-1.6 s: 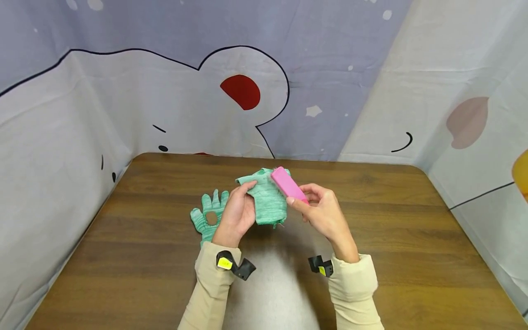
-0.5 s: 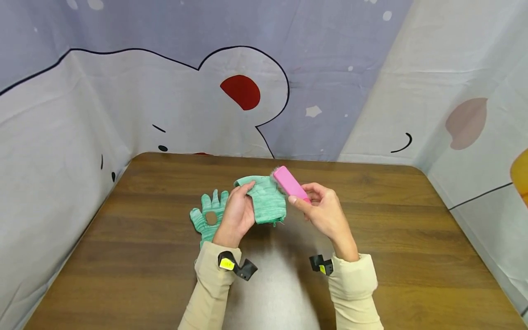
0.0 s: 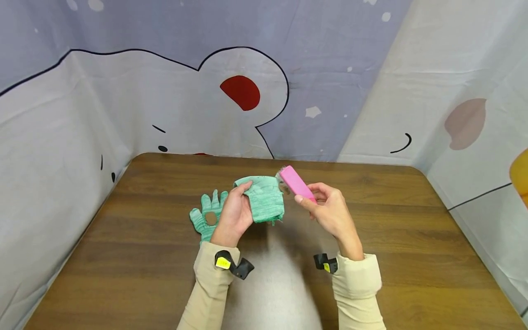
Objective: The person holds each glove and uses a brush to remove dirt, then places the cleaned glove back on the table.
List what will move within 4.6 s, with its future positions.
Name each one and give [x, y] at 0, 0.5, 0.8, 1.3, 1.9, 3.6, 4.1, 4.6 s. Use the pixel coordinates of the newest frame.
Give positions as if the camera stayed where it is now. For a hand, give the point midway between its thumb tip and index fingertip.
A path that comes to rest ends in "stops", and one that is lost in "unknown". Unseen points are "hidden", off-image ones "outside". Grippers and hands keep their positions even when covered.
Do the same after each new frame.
green knit glove: [264, 197] [264, 197] [266, 198] [265, 197] [258, 196] [164, 214] stops
left hand: [255, 181] [255, 180] [256, 181] [256, 180] [253, 181] [150, 207] [198, 216] [208, 221]

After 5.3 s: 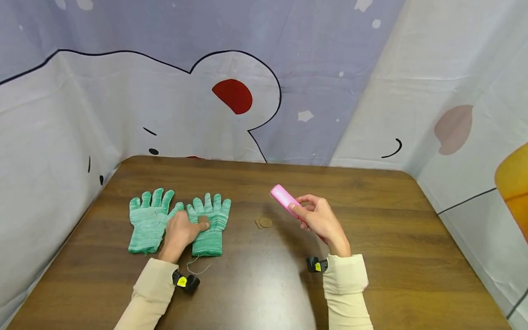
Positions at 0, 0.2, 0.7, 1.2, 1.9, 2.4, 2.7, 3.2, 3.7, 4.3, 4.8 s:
pink cleaning brush: [291, 204] [290, 204] [290, 205] [290, 207] [293, 207] [301, 206] [302, 202] [297, 192] [275, 196] [271, 195] [277, 193]
green knit glove with loose thread: [209, 225] [209, 225] [209, 225] [208, 225] [209, 220] [220, 212] [230, 210] [240, 208] stops
round brown dirt patch: [204, 221] [204, 221] [204, 220] [203, 219] [206, 211] [225, 199] [235, 197] [248, 195] [256, 196] stops
left hand: [200, 220] [201, 222] [201, 214] [198, 212] [201, 203] [223, 200] [232, 197] [247, 194] [253, 190] stops
right hand: [292, 204] [290, 205] [290, 205] [290, 207] [292, 204] [300, 201] [301, 199] [292, 194] [271, 197] [268, 197] [273, 195]

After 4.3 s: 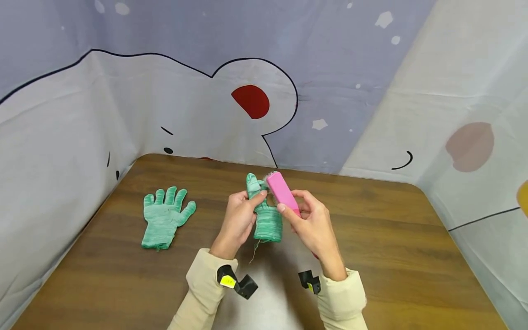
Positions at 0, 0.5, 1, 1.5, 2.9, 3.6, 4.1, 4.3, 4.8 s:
left hand: [268, 192] [267, 192] [266, 192] [264, 191] [256, 187] [254, 187] [257, 187] [256, 186] [252, 187]

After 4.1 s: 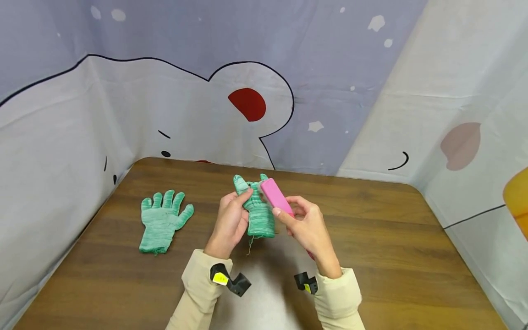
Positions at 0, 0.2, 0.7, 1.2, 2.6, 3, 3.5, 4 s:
left hand: [255, 188] [254, 188] [249, 189] [249, 189] [248, 186] stops

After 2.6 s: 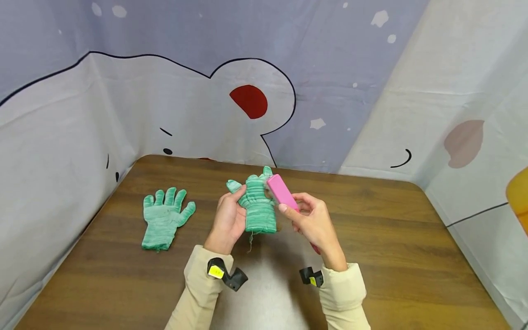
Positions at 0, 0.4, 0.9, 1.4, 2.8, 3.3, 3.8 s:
pink cleaning brush: [285, 198] [287, 199] [289, 201] [291, 197] [288, 206] [292, 208] [295, 207]
right hand: [282, 203] [284, 205] [286, 206] [287, 202] [284, 209] [289, 211] [292, 211]

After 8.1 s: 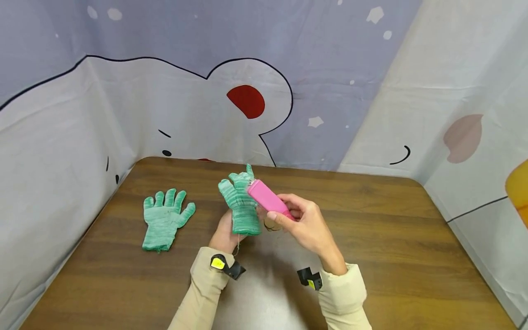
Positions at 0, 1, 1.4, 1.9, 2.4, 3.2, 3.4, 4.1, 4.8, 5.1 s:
green knit glove with loose thread: [243, 203] [255, 206] [259, 210] [264, 211] [264, 207] [264, 205] [264, 204] [261, 202] [261, 207] [261, 208]

